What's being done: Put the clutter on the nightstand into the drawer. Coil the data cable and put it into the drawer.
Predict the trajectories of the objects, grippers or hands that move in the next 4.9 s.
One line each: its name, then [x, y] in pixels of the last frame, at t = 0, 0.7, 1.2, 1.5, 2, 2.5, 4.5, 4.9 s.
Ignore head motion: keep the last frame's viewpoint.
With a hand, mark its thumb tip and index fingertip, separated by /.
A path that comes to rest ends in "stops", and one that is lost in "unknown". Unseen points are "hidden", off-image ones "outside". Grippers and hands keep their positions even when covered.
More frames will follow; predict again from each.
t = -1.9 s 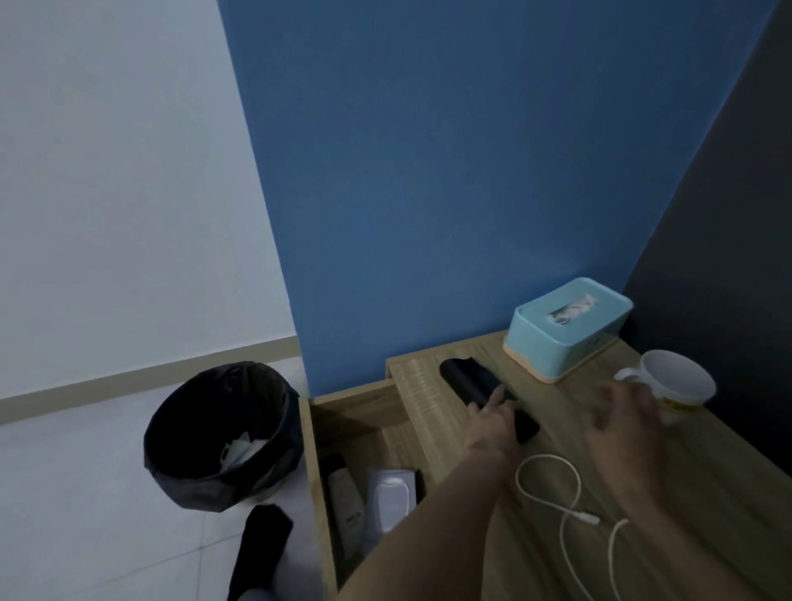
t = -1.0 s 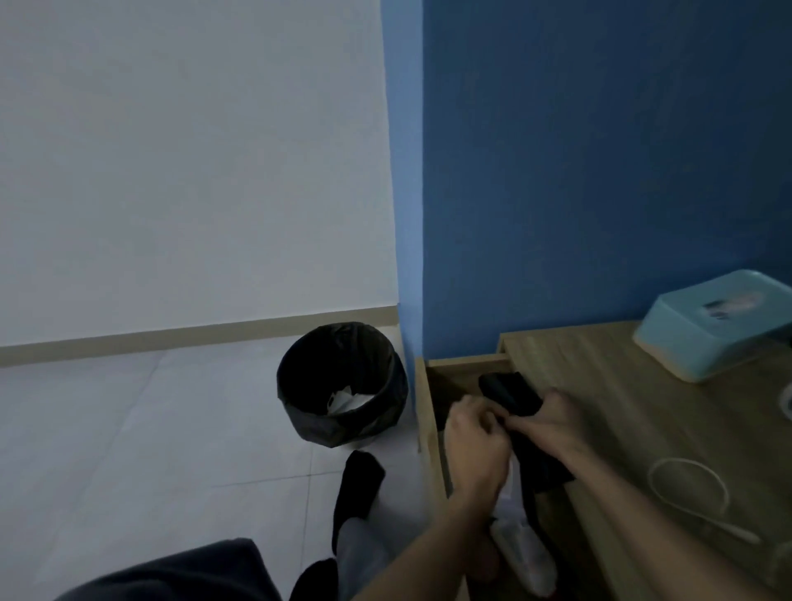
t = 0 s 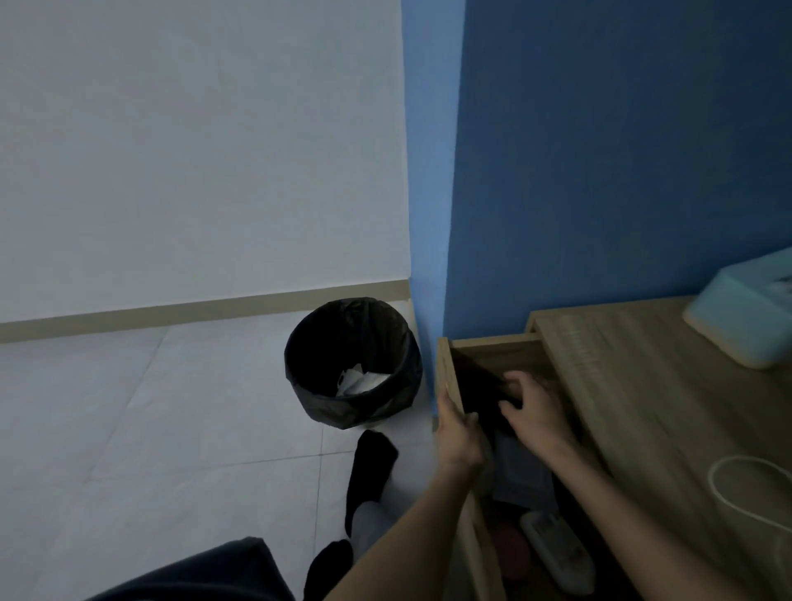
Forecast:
black oblong case: [493, 397] [539, 434] [539, 434] hidden hidden hidden hidden hidden
white data cable: [730, 489] outside hidden hidden hidden hidden hidden hidden
left hand: [475, 414]/[446, 384] [756, 517]/[765, 447] unknown
right hand: [510, 403]/[510, 376] [787, 535]/outside unknown

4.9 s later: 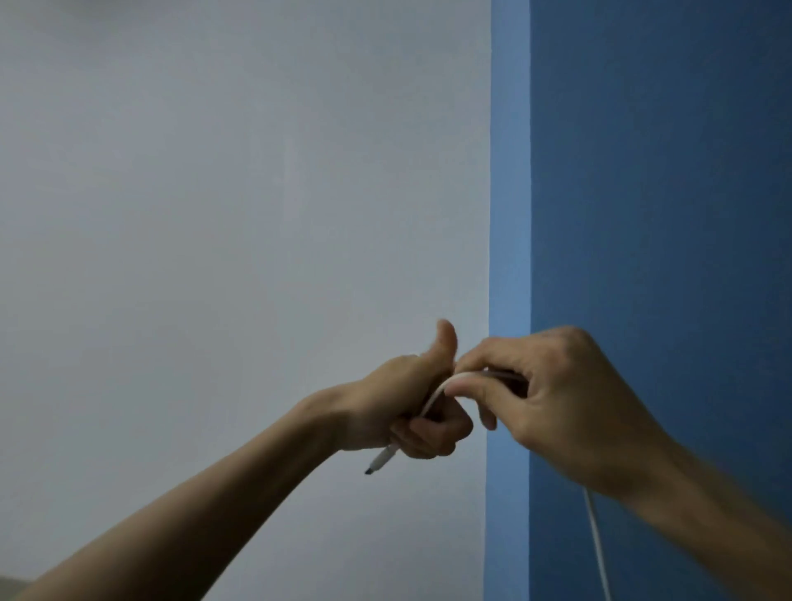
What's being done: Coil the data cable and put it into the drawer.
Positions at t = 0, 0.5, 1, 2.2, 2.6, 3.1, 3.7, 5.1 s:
white data cable: [439, 390] [438, 393] [406, 375] [422, 403] [394, 401] [441, 430] [418, 396] [454, 452]
left hand: [471, 322]/[482, 430] [501, 428]/[553, 406] [441, 386]/[503, 302] [445, 441]/[538, 326] [430, 403]/[485, 372] unknown
right hand: [445, 387]/[450, 402] [443, 334]/[448, 345] [404, 429]/[407, 467] [395, 422]/[391, 430] [407, 433]/[429, 469] [470, 350]/[485, 339] [422, 444]/[394, 463] unknown

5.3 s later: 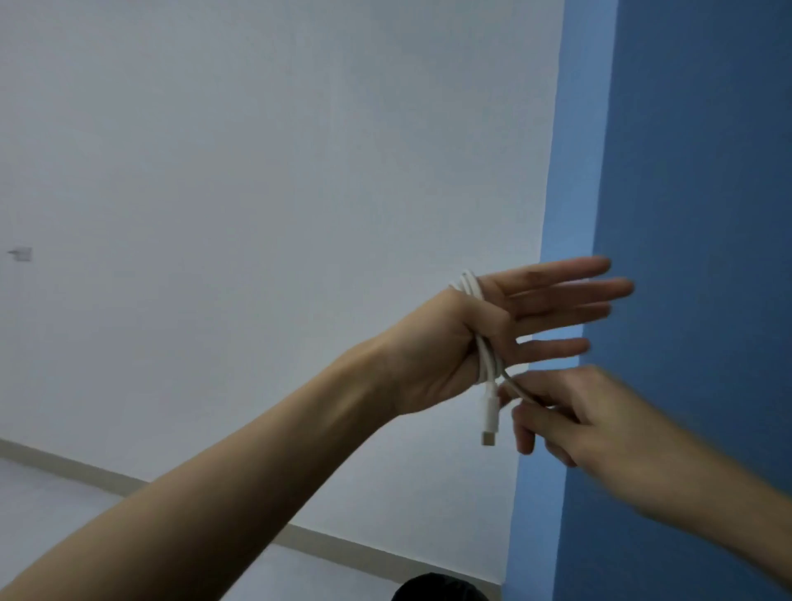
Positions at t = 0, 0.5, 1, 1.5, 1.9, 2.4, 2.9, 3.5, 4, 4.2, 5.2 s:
white data cable: [484, 347] [495, 330] [509, 359] [519, 311] [528, 387] [508, 373] [526, 332] [531, 349] [541, 328] [546, 329] [556, 347]
left hand: [505, 362]/[603, 281] [577, 336]/[611, 374] [575, 280]/[627, 380] [614, 269]/[594, 381] [681, 317]/[530, 443] [579, 327]/[445, 399] [516, 229]/[459, 335] [509, 227]/[494, 300] [535, 290]/[573, 310] [553, 302]/[551, 317] [544, 333]/[552, 357]
right hand: [521, 412]/[504, 442] [548, 374]/[550, 358] [591, 331]/[602, 313] [678, 275]/[563, 277] [569, 316]/[527, 367] [511, 359]/[515, 374] [518, 323]/[519, 363] [552, 244]/[535, 336] [572, 231]/[565, 323] [576, 231]/[590, 322] [568, 256]/[586, 343]

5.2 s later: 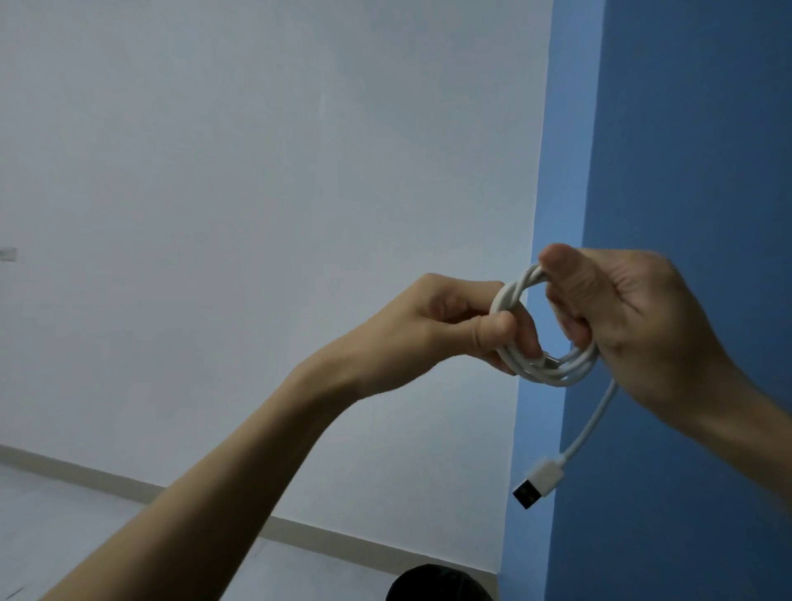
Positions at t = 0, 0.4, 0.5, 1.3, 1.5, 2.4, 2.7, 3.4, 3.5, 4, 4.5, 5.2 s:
white data cable: [541, 335] [534, 331] [530, 324] [542, 323] [534, 328] [555, 325] [517, 277] [511, 298] [517, 303] [469, 289] [428, 313] [491, 313]
left hand: [528, 321]/[537, 345] [530, 342]/[500, 342] [516, 318]/[501, 334] [498, 316]/[508, 327] [513, 299]/[497, 339] [554, 259]/[546, 293] [496, 227]/[526, 237] [488, 258]/[506, 275] [496, 264]/[516, 281] [435, 246]/[456, 261] [406, 276]/[424, 290] [455, 289]/[480, 293]
right hand: [551, 244]/[570, 330] [540, 221]/[555, 320] [541, 218]/[556, 318] [568, 218]/[571, 311] [553, 230]/[561, 327] [547, 217]/[564, 297] [582, 303]/[609, 353] [501, 317]/[572, 292] [485, 320]/[546, 280] [543, 340]/[512, 373] [585, 376]/[546, 378] [456, 321]/[452, 331]

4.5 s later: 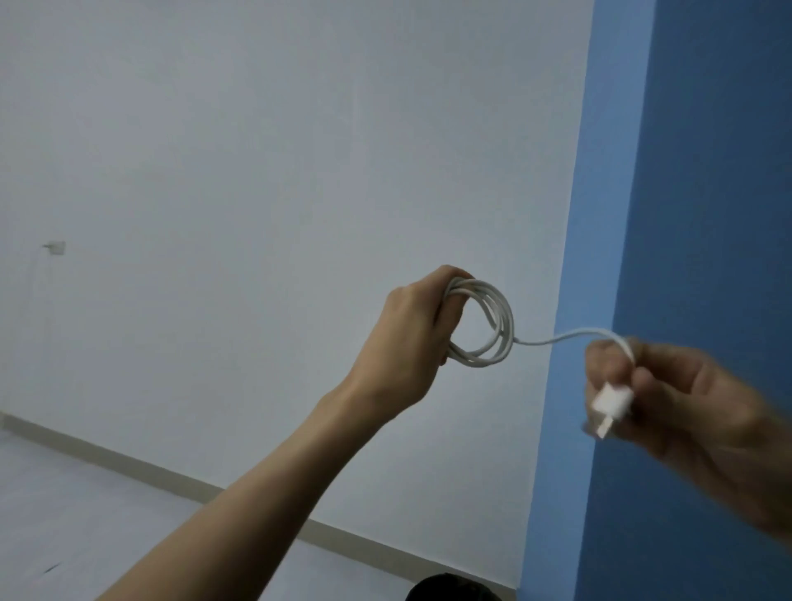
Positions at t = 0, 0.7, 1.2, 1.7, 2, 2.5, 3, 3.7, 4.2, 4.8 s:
white data cable: [483, 322] [546, 324] [515, 313] [529, 332] [539, 346] [542, 357] [548, 357] [539, 363] [514, 358] [527, 358]
left hand: [456, 284]/[473, 298] [509, 298]/[535, 304] [482, 281]/[512, 293] [500, 295]/[523, 308] [516, 308]/[543, 323] [506, 324]/[521, 321] [539, 377]/[547, 375] [522, 339]/[483, 366] [479, 328]/[481, 315] [522, 329]/[491, 363]
right hand: [669, 397]/[614, 396] [508, 331]/[503, 341] [633, 312]/[580, 314] [598, 326]/[546, 305] [538, 344]/[545, 304] [530, 351]/[533, 326] [531, 331]/[527, 319] [545, 345]/[528, 326] [545, 380]/[514, 360] [549, 341]/[554, 392]

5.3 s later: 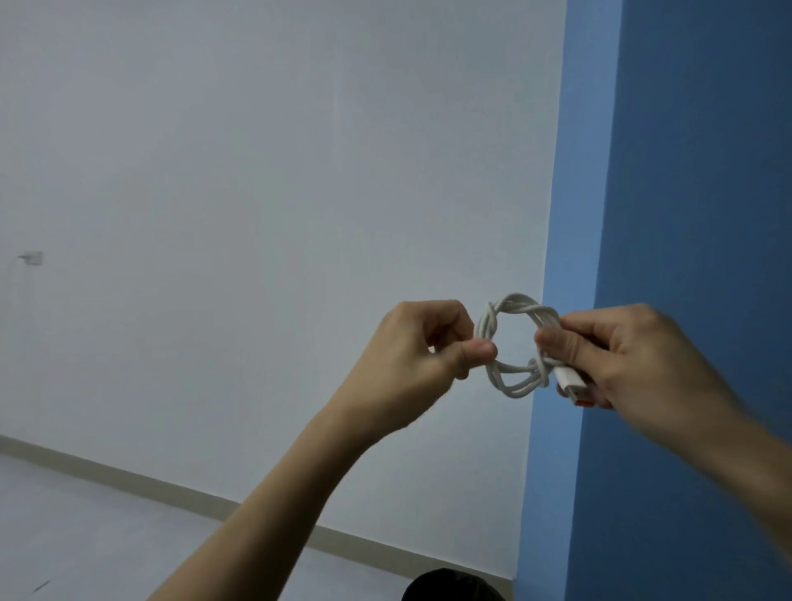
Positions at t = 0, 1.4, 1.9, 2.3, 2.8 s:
white data cable: [517, 346] outside outside outside outside
left hand: [496, 346]/[469, 368] outside outside outside outside
right hand: [537, 327]/[550, 376] outside outside outside outside

